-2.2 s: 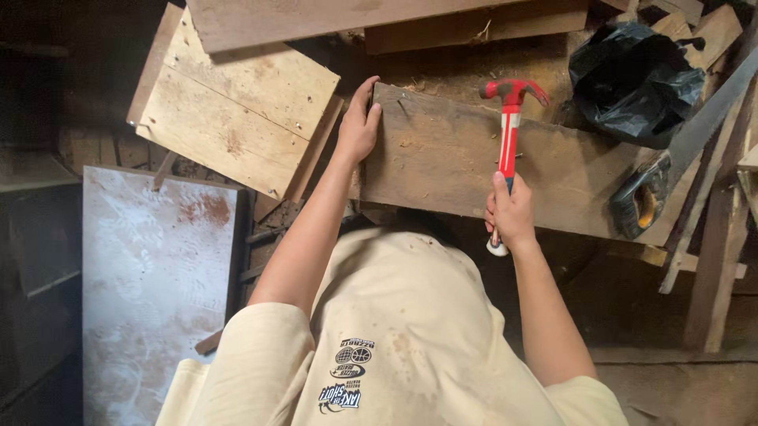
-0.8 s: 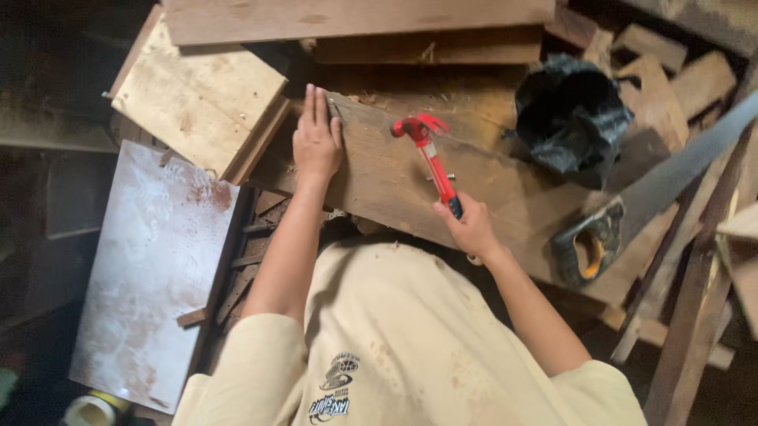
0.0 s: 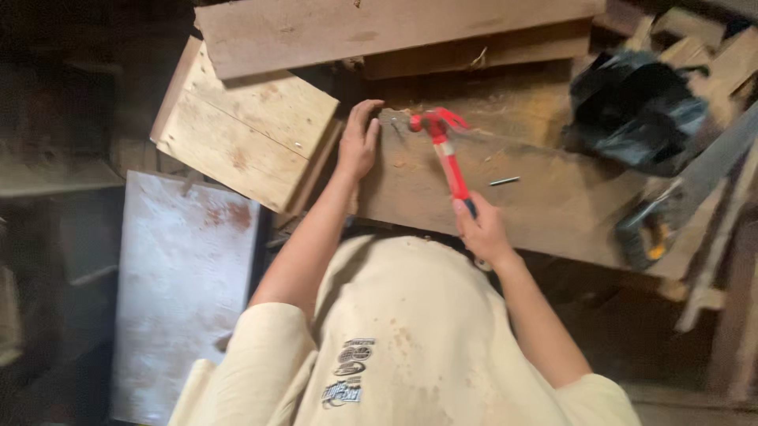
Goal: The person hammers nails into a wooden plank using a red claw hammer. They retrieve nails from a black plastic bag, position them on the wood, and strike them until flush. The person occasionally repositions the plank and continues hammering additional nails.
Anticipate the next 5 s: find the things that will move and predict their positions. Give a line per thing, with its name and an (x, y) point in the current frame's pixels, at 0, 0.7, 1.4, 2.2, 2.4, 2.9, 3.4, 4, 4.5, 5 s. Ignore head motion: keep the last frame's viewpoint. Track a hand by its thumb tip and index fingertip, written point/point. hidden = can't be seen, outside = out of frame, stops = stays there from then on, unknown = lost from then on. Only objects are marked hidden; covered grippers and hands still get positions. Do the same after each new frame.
red claw hammer: (451, 169) (454, 179) (447, 173) (450, 177) (448, 181) (456, 176) (442, 181) (499, 177) (480, 167) (477, 146)
long dark brown wooden plank: (503, 189) (524, 200) (531, 199) (529, 201) (527, 200) (514, 203) (510, 205) (509, 201) (511, 195) (504, 195)
left hand: (379, 125)/(380, 107) (374, 126)/(379, 115) (380, 128)/(380, 115) (374, 124)/(378, 115) (372, 119)/(378, 116) (373, 122)/(379, 123) (368, 123)/(378, 123) (372, 127)/(378, 123) (367, 137)/(368, 123) (375, 162)/(365, 135)
right hand: (458, 205)/(455, 205) (458, 209)/(459, 206) (456, 206)/(461, 212) (454, 206)/(459, 208) (453, 210)/(457, 211) (455, 212)/(462, 198) (446, 216)/(455, 213) (477, 217)/(480, 209) (471, 205)/(475, 212) (479, 173)/(475, 183)

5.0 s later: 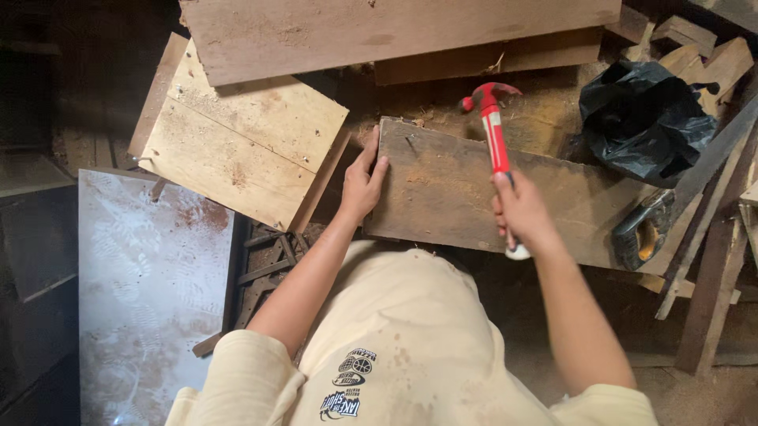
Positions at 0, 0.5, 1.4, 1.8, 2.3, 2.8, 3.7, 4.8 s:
red claw hammer: (496, 148) (487, 148) (480, 165) (475, 165) (477, 163) (474, 161) (466, 173) (446, 188)
long dark brown wooden plank: (521, 201) (519, 202) (514, 209) (509, 209) (513, 205) (513, 205) (511, 211) (506, 208)
left hand: (386, 159)/(375, 128) (383, 165)/(372, 136) (378, 144)/(380, 122) (378, 145)/(387, 124) (374, 150)/(374, 119) (374, 149)/(375, 119) (399, 105)/(397, 124) (379, 100)/(384, 115)
right hand: (497, 177)/(490, 185) (491, 178)/(488, 188) (488, 190)/(489, 200) (483, 190)/(481, 199) (486, 189)/(484, 198) (484, 188)/(481, 197) (473, 212)/(472, 212) (454, 226)/(463, 221)

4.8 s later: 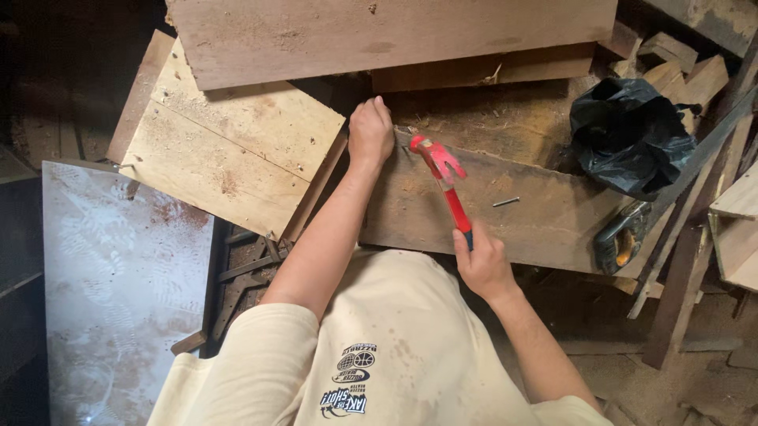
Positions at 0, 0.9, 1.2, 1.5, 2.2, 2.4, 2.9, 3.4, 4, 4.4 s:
red claw hammer: (449, 192) (449, 199) (593, 248) (457, 194) (583, 252) (428, 197) (500, 207) (489, 197) (493, 196) (470, 185)
long dark brown wooden plank: (506, 211) (508, 211) (508, 213) (508, 217) (508, 214) (500, 211) (510, 214) (513, 218) (518, 217) (520, 218)
left hand: (379, 96)/(382, 110) (378, 109)/(374, 104) (379, 108)/(374, 103) (378, 110)/(374, 106) (373, 108)/(369, 102) (385, 115)/(381, 112) (377, 108)/(371, 97) (376, 105)/(371, 99) (411, 123)/(401, 115) (429, 151)/(419, 149)
right hand: (457, 231)/(465, 225) (452, 236)/(459, 222) (519, 260)/(510, 252) (456, 234)/(463, 224) (508, 264)/(501, 259) (440, 243)/(448, 238) (482, 248)/(482, 243) (472, 237)/(474, 236) (482, 227)/(474, 230) (463, 218)/(456, 223)

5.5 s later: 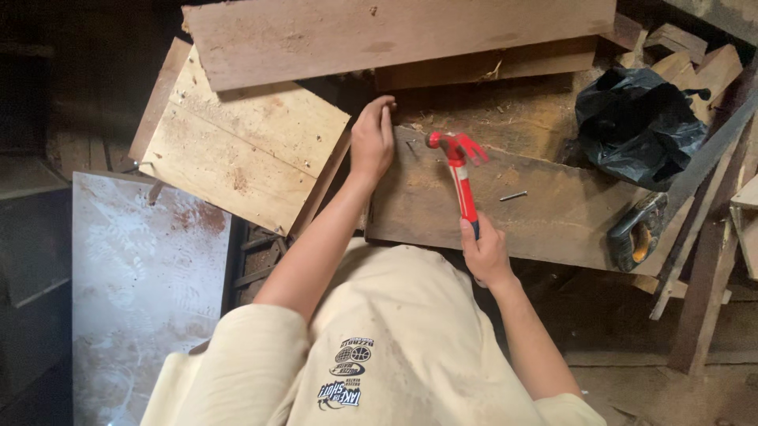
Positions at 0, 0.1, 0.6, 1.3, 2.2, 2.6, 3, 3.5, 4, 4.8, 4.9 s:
red claw hammer: (461, 183) (459, 185) (451, 181) (529, 194) (478, 180) (464, 184) (469, 191) (448, 196) (447, 192) (448, 195) (475, 200)
left hand: (383, 106)/(388, 97) (382, 102)/(387, 96) (374, 102)/(376, 98) (374, 104)/(376, 99) (374, 100)/(373, 96) (369, 103)/(371, 99) (372, 105)/(373, 101) (371, 102)/(373, 96) stops
right hand: (463, 220)/(466, 225) (461, 222)/(466, 226) (456, 222)/(461, 209) (488, 234)/(485, 228) (476, 226)/(479, 214) (454, 220)/(460, 220) (461, 226)/(459, 233) (455, 219)/(440, 229) (445, 219)/(432, 229) (445, 220)/(431, 228) (465, 222)/(449, 228)

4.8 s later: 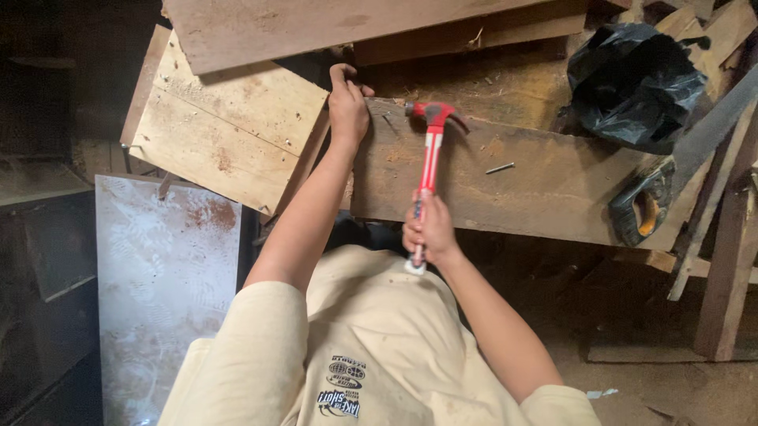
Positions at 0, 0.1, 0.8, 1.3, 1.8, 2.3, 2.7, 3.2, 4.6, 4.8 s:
red claw hammer: (430, 166) (458, 168) (436, 169) (471, 154) (508, 111) (489, 84) (466, 73) (488, 96) (475, 110) (471, 100)
long dark brown wooden plank: (509, 180) (510, 182) (509, 179) (507, 176) (513, 174) (501, 164) (493, 168) stops
left hand: (350, 78)/(352, 70) (350, 79)/(351, 69) (348, 78)/(350, 70) (348, 80)/(350, 71) (371, 158)/(355, 130) (370, 169)/(352, 136) (381, 172)/(357, 135) (353, 208)/(352, 207) (350, 207)/(344, 208) (360, 137)/(356, 124)
right hand: (428, 191)/(415, 202) (449, 192)/(433, 200) (430, 194)/(415, 205) (462, 183)/(445, 190) (502, 138)/(485, 151) (485, 113)/(473, 129) (467, 103)/(464, 120) (499, 125)/(503, 136) (479, 145)/(491, 136) (477, 140)/(487, 137)

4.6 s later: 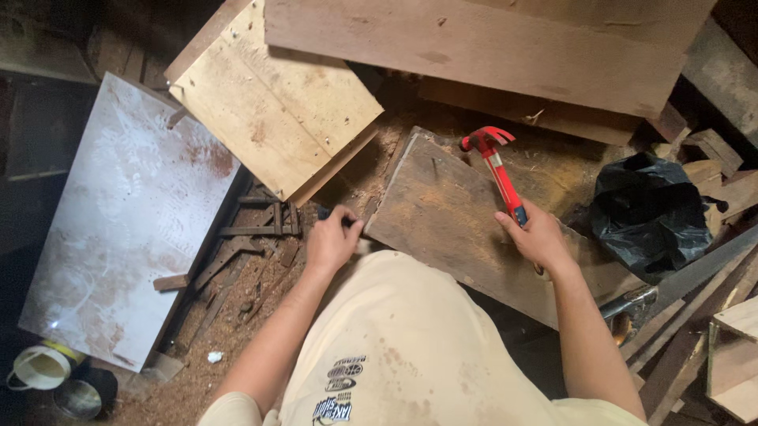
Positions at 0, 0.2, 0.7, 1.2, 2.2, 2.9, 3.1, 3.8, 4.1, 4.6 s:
red claw hammer: (503, 183) (505, 174) (467, 202) (457, 262) (446, 217) (440, 207) (466, 213) (449, 209) (457, 211) (543, 296)
long dark brown wooden plank: (503, 243) (503, 243) (498, 244) (505, 255) (516, 257) (512, 249) (511, 248) stops
left hand: (357, 224)/(350, 222) (397, 167)/(397, 154) (411, 134)/(416, 127) (414, 135)/(423, 117) (407, 127)/(412, 117) (407, 124)/(412, 112) (404, 124)/(409, 111) stops
right hand: (497, 215)/(508, 210) (498, 211)/(506, 210) (461, 234)/(460, 243) (437, 285)/(450, 288) (434, 246)/(433, 248) (434, 241)/(438, 237) (440, 250)/(445, 246) (436, 242)/(441, 240) (442, 246)/(442, 249) (469, 266)/(460, 259)

